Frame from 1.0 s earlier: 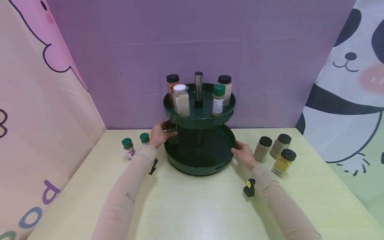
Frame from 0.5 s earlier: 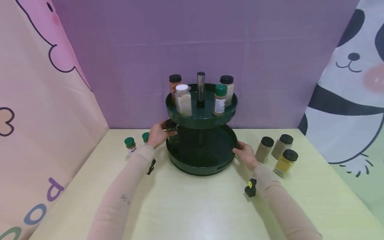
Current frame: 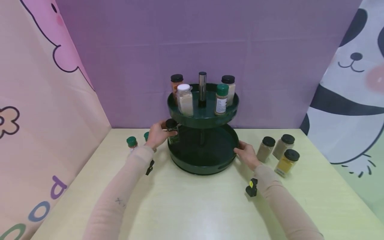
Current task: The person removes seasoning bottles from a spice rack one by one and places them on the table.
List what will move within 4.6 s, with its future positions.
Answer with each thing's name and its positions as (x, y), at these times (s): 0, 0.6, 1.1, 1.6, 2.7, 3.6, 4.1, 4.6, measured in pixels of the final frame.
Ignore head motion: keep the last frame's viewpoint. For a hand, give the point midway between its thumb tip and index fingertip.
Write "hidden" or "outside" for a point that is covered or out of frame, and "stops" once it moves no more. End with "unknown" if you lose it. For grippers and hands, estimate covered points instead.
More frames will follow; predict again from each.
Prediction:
black-lidded jar of green herbs: (173, 131) (173, 134) (167, 137) (159, 142) (147, 154) (145, 159) stops
left hand: (175, 127) (175, 130) (169, 133) (161, 137) (148, 150) (145, 153) stops

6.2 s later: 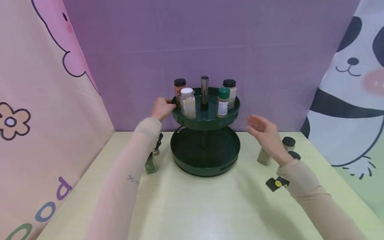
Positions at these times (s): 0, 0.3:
right hand: (248, 121) (241, 99)

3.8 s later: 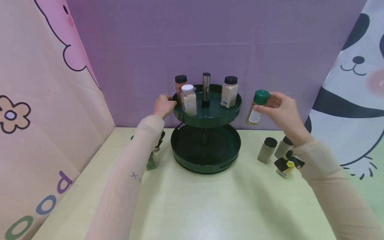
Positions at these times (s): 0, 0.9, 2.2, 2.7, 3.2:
green-capped spice bottle with white label: hidden (258, 138) (254, 157) stops

